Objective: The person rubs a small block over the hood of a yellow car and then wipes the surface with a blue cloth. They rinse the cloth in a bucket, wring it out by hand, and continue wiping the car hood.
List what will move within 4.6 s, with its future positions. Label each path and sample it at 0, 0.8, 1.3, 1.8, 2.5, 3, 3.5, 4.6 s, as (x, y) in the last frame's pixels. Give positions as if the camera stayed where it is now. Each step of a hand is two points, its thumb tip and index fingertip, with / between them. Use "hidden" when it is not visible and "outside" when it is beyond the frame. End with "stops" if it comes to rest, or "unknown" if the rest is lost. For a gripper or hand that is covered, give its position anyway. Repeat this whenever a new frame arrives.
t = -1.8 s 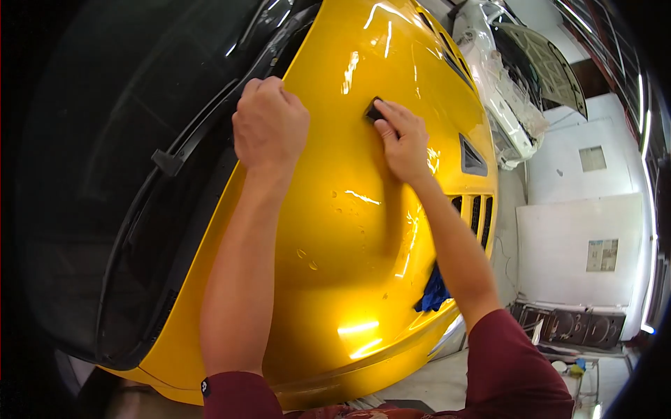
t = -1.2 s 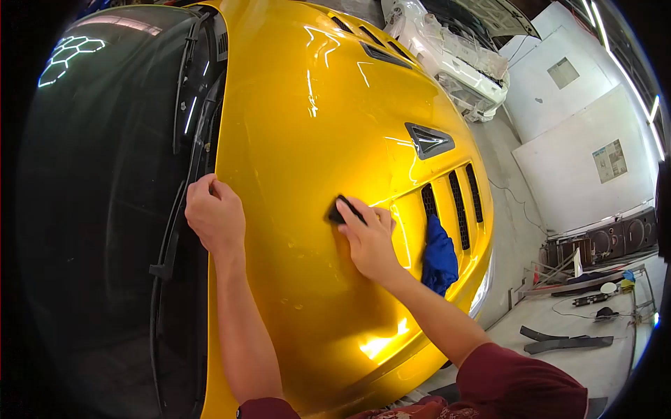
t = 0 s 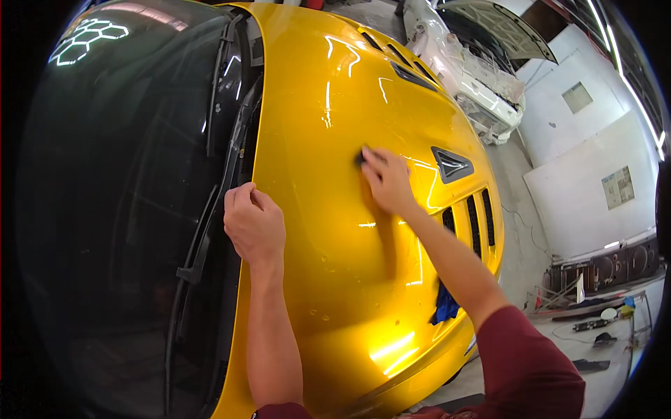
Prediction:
small black block: (363, 157) (364, 216) (390, 225) (415, 211) (403, 177) (403, 206) (411, 215) (410, 192)
right hand: (366, 171)/(363, 152) (368, 233)/(363, 210) (386, 239)/(394, 219) (413, 217)/(415, 204) (396, 182)/(404, 164) (398, 201)/(404, 200) (408, 211)/(412, 213) (408, 194)/(412, 193)

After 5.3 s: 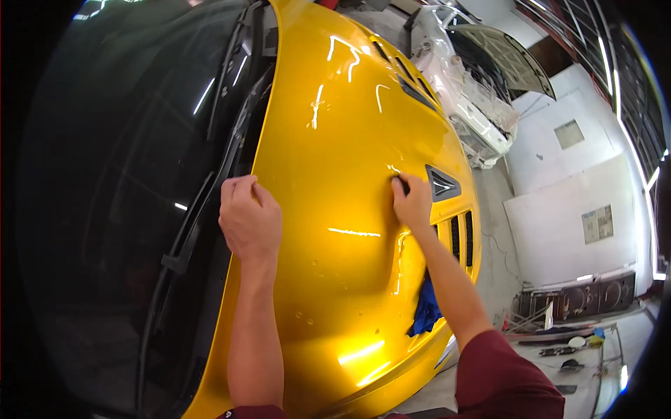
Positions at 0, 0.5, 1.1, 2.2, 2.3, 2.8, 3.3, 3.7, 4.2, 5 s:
small black block: (399, 183) (387, 150) (369, 185) (383, 185) (385, 183) (383, 164) (377, 148) (361, 140) (329, 136) (304, 128)
right hand: (395, 182)/(401, 176) (385, 149)/(389, 146) (365, 184)/(368, 177) (379, 187)/(385, 174) (382, 184)/(387, 171) (380, 169)/(383, 156) (375, 150)/(379, 141) (357, 145)/(361, 133) (331, 146)/(333, 131) (310, 141)/(308, 127)

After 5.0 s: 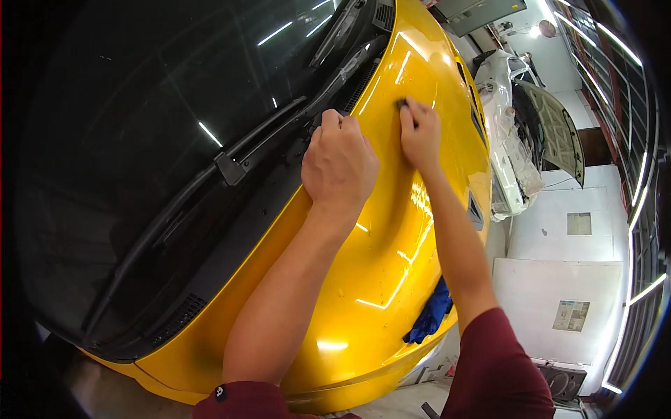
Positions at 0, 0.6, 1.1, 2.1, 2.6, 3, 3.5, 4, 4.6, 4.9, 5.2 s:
small black block: (404, 106) (401, 94) (397, 147) (422, 153) (421, 135) (433, 118) (446, 149) (444, 180) (416, 233) (429, 183) (442, 149)
right hand: (403, 120)/(406, 107) (400, 98)/(402, 90) (397, 162)/(402, 142) (416, 165)/(420, 148) (421, 147)/(419, 129) (431, 127)/(430, 112) (444, 158)/(446, 143) (441, 190)/(449, 176) (408, 249)/(419, 225) (424, 197)/(434, 179) (440, 160)/(446, 148)

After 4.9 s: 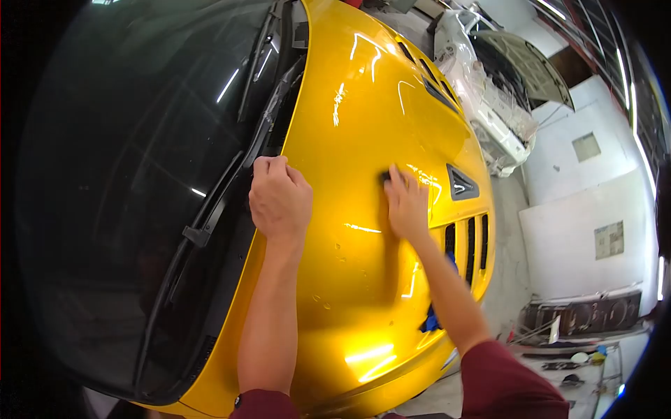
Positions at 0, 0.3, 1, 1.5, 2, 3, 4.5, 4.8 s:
small black block: (388, 177) (396, 138) (382, 223) (392, 170) (382, 132) (335, 97) (387, 200) (425, 171)
right hand: (388, 191)/(391, 171) (396, 149)/(399, 135) (386, 238)/(384, 217) (385, 174)/(392, 161) (379, 133)/(381, 126) (335, 104)/(336, 96) (386, 214)/(390, 196) (423, 178)/(428, 165)

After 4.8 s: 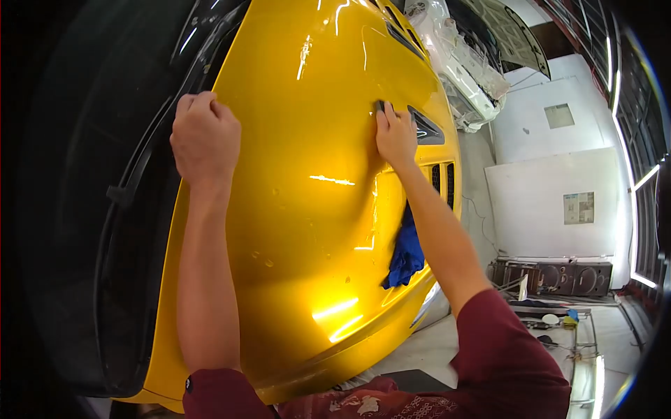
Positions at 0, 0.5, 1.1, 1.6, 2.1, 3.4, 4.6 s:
small black block: (383, 109) (368, 98) (408, 306) (459, 307) (456, 227) (372, 143) (391, 122)
left hand: (212, 100)/(210, 97) (216, 97)/(215, 95) (385, 307)/(359, 275) (459, 315)/(444, 291) (452, 207)/(434, 184) (372, 151)/(372, 140) (389, 131)/(392, 123)
right hand: (380, 117)/(386, 104) (358, 110)/(368, 95) (429, 325)/(446, 277) (451, 330)/(472, 312) (461, 259)/(476, 231) (429, 158)/(428, 159) (428, 158)/(427, 159)

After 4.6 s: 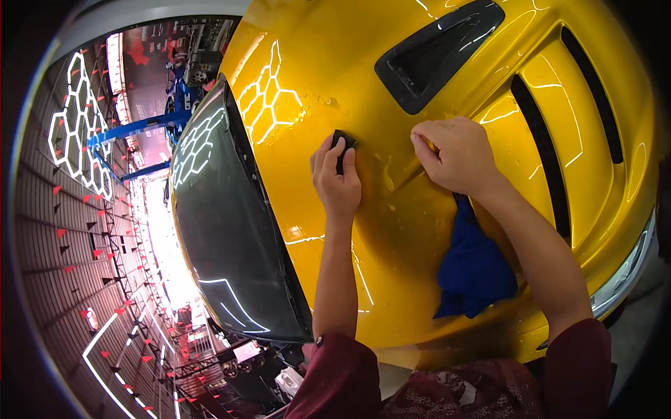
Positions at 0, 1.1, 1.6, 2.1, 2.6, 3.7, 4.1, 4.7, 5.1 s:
small black block: (343, 147) (360, 228) (362, 201) (350, 203) (353, 209) (353, 200) (340, 153) (337, 203) (299, 163)
left hand: (350, 156)/(344, 146) (362, 238)/(365, 232) (362, 211)/(366, 203) (353, 208)/(355, 196) (346, 214)/(350, 205) (349, 206)/(350, 195) (339, 165)/(340, 153) (341, 216)/(337, 205) (304, 165)/(297, 161)

